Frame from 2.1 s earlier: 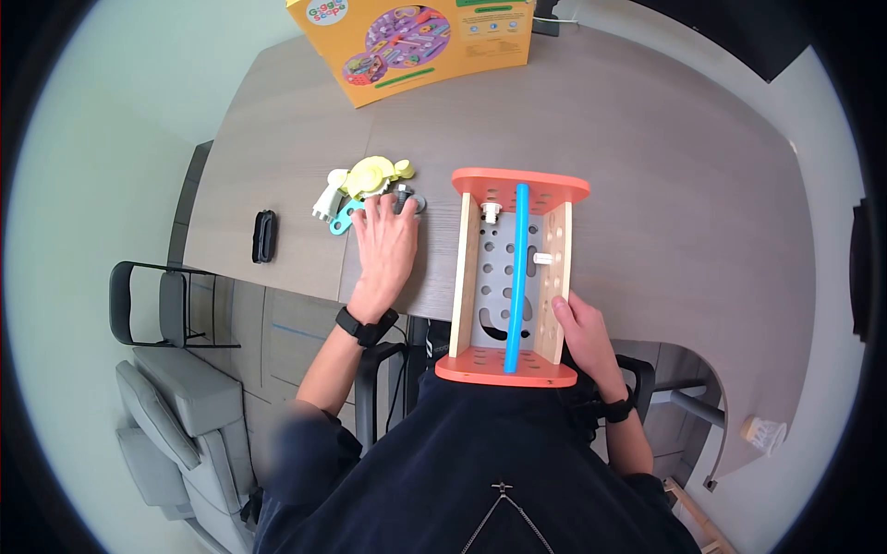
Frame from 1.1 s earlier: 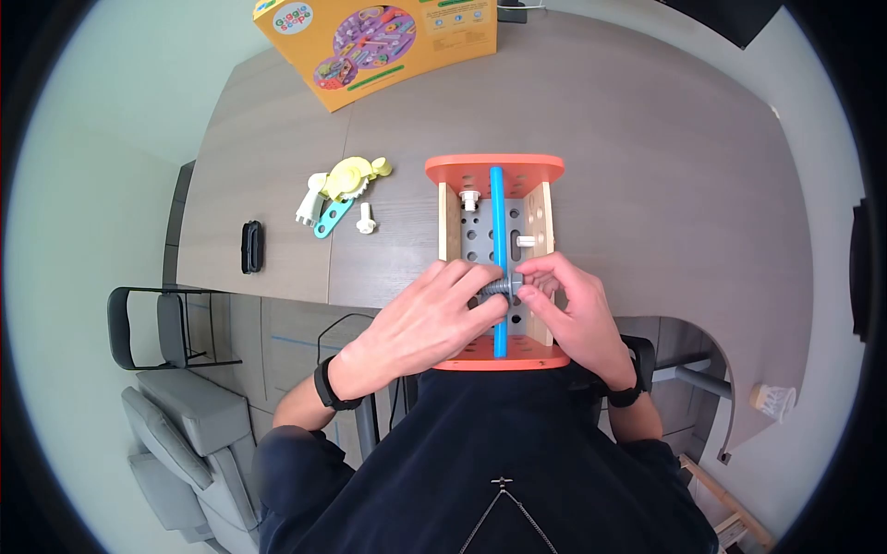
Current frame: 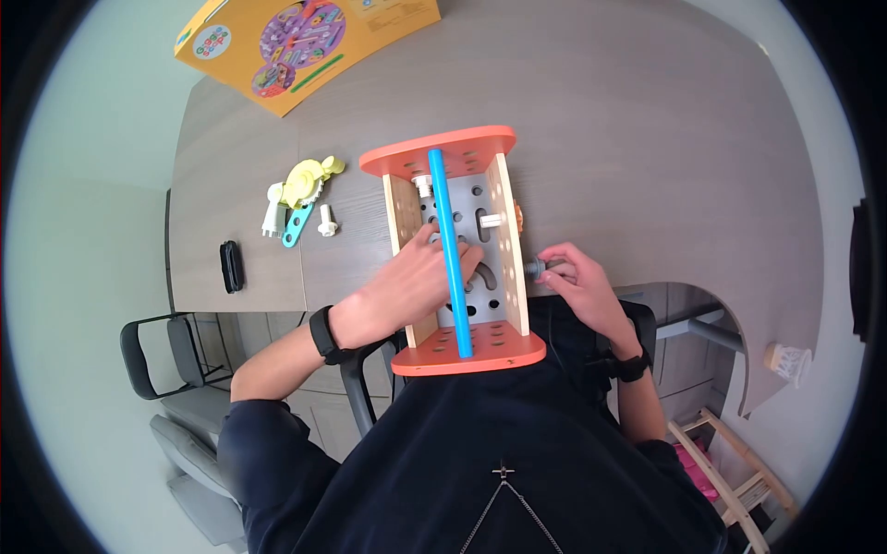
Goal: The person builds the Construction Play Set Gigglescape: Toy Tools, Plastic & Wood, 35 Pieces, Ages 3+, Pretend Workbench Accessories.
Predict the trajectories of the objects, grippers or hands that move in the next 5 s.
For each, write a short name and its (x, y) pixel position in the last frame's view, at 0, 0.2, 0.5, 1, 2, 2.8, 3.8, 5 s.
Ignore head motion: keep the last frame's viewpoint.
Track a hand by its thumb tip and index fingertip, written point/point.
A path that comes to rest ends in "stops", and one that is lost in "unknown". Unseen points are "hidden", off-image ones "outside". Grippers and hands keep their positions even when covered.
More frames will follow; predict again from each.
gray toy bolt: (536, 267) (530, 269) (528, 270) (528, 268) (529, 269) (528, 270) (521, 274) (519, 277)
left hand: (455, 284)/(466, 263) (468, 283)/(482, 261) (488, 286)/(497, 258) (498, 282)/(486, 265) (500, 286)/(495, 263) (498, 286)/(494, 264) (493, 289)/(489, 267) (492, 292)/(481, 274)
right hand: (545, 273)/(541, 258) (539, 276)/(535, 261) (536, 279)/(534, 262) (538, 275)/(535, 260) (540, 274)/(535, 257) (543, 271)/(535, 266) (534, 277)/(532, 274) (526, 274)/(524, 267)

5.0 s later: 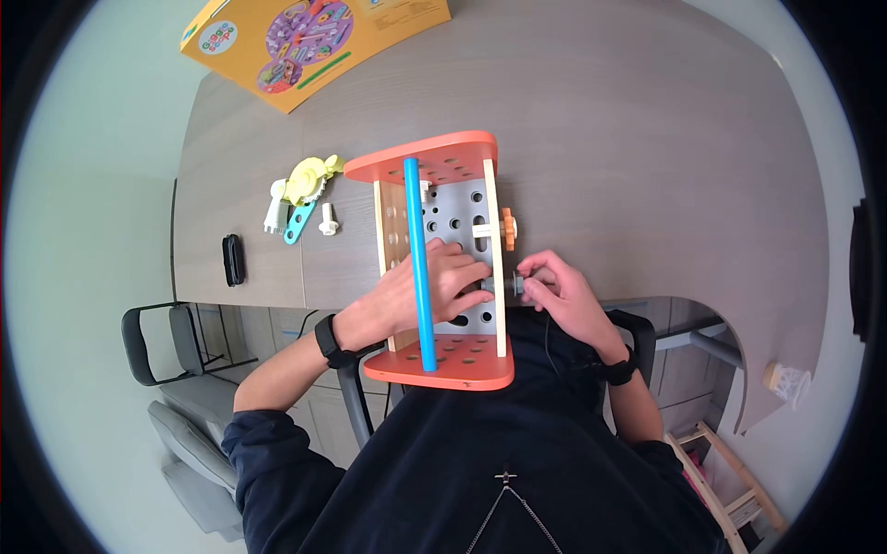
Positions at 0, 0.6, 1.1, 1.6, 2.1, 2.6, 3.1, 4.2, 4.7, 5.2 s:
wooden toy workbench with orange ends: (435, 262) (433, 262) (435, 262) (436, 262) (436, 262) (437, 262) (439, 262) (441, 219) (440, 169) (407, 184)
gray toy bolt: (516, 284) (515, 284) (515, 285) (512, 285) (511, 284) hidden hidden (490, 246) (486, 229) (456, 240)
gray toy nut: (486, 284) (485, 284) (484, 286) (485, 285) (485, 286) (486, 285) (487, 285) (500, 247) hidden hidden
left hand: (486, 299)/(477, 280) (480, 297)/(478, 277) (485, 299)/(476, 280) (481, 298)/(477, 279) (484, 299)/(478, 278) (484, 298)/(480, 276) (486, 298)/(480, 279) (404, 258)/(409, 235) (332, 243)/(332, 216) (326, 237)/(311, 220)
right hand: (522, 281)/(521, 274) (522, 276)/(522, 278) (521, 288)/(520, 290) (520, 292)/(519, 283) (519, 287)/(513, 291) (508, 286)/(510, 301) (507, 280)/(506, 294) (497, 277)/(510, 211) (502, 238)/(454, 205) (469, 237)/(416, 224)

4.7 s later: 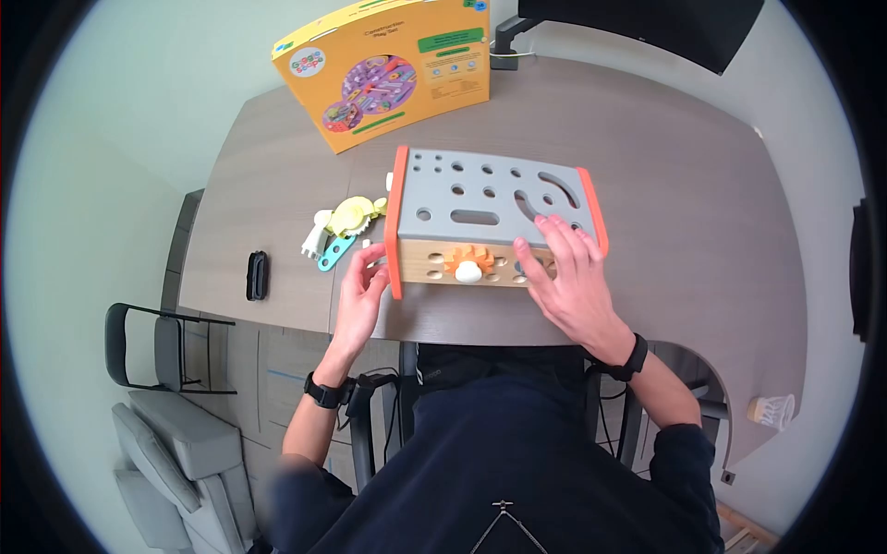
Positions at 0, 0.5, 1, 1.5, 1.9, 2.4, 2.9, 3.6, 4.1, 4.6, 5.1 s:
wooden toy workbench with orange ends: (492, 217) (462, 227) stops
gray toy bolt: (523, 269) (505, 270) (483, 272) hidden hidden hidden hidden hidden hidden hidden hidden
white toy bolt: (367, 245) (365, 252) (376, 213) (524, 228) (528, 229) (534, 231) (530, 234) (532, 231) (534, 227) stops
left hand: (383, 269)/(385, 247) (368, 267)/(357, 249) (372, 211)/(370, 206) (543, 226)/(514, 224) (536, 224)/(511, 225) (506, 237)/(509, 221) (511, 238)/(509, 225) (521, 243)/(522, 206) (531, 239)/(528, 176) (533, 239)/(531, 173) (529, 244)/(535, 171)
right hand: (537, 274)/(514, 238) (505, 277)/(469, 259) (561, 242)/(542, 220) (560, 226)/(533, 214) (564, 225)/(533, 215) (560, 225)/(540, 220) (569, 232)/(539, 232) (543, 233)/(541, 218) (549, 239)/(537, 222) (532, 226)/(532, 206) (530, 231)/(547, 213)

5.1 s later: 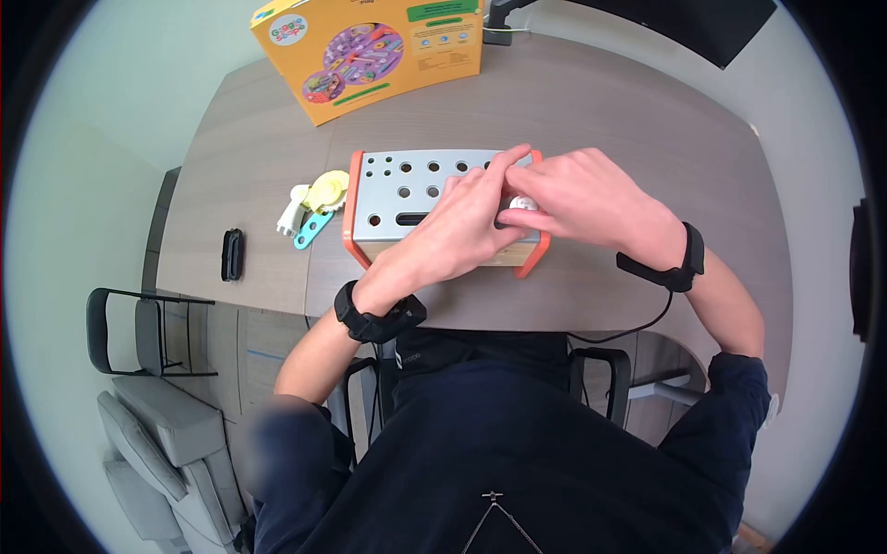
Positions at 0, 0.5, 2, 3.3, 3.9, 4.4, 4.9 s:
left hand: (516, 224)/(526, 147) (524, 231)/(528, 151) (514, 223)/(513, 180) (534, 242)/(514, 173) (531, 241)/(513, 171) (531, 240)/(514, 170) (515, 230)/(510, 173)
right hand: (518, 211)/(538, 193) (522, 217)/(523, 199) (532, 207)/(543, 196) (519, 217)/(522, 207) (520, 214)/(529, 203) (515, 213)/(523, 202) (515, 210)/(523, 207)

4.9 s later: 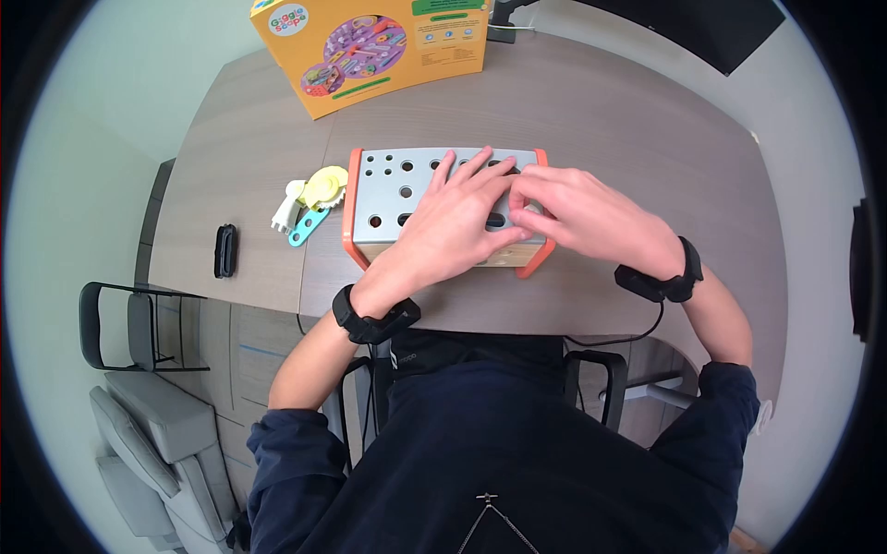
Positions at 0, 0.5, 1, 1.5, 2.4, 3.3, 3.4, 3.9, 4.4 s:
yellow toy circular saw: (322, 187) (322, 187) (322, 187) (322, 187) (322, 187) (322, 187) (318, 187) (302, 111) (365, 154)
left hand: (518, 233)/(516, 175) (520, 243)/(517, 168) (526, 232)/(517, 157) (523, 233)/(516, 156) (524, 233)/(521, 161) (296, 217)/(283, 198) (294, 214)/(281, 197) (341, 146)/(341, 128) (370, 162)/(364, 130)
right hand: (521, 214)/(528, 210) (525, 224)/(524, 209) (524, 208)/(532, 202) (516, 205)/(522, 197) (517, 211)/(535, 195) (516, 211)/(542, 200) (515, 212)/(546, 204) (397, 88)/(433, 103) (309, 78)/(346, 125)

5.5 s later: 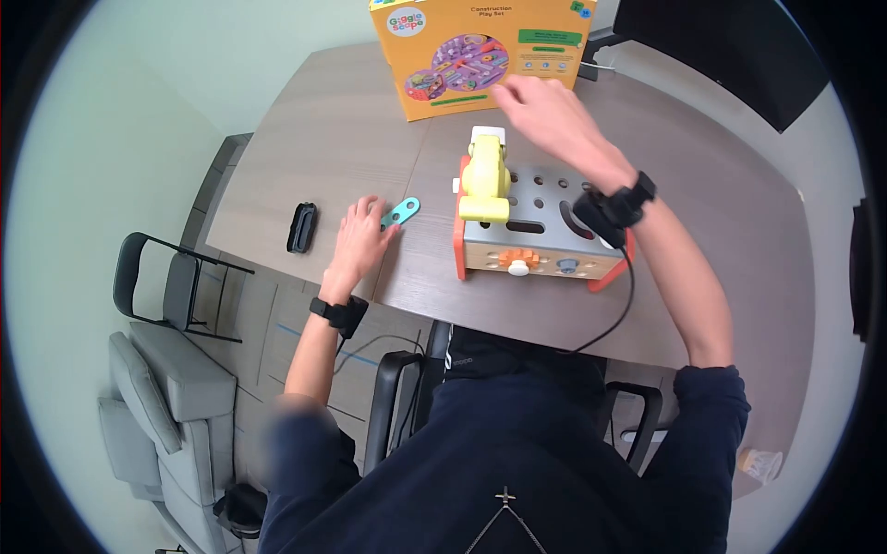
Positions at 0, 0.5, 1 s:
teal strip with holes: (399, 213) (442, 201) (489, 227)
left hand: (391, 223)/(384, 201) (440, 216)/(442, 189) (470, 235)/(471, 211)
right hand: (499, 89)/(514, 109) (533, 108)/(524, 122) (502, 124)/(497, 130)

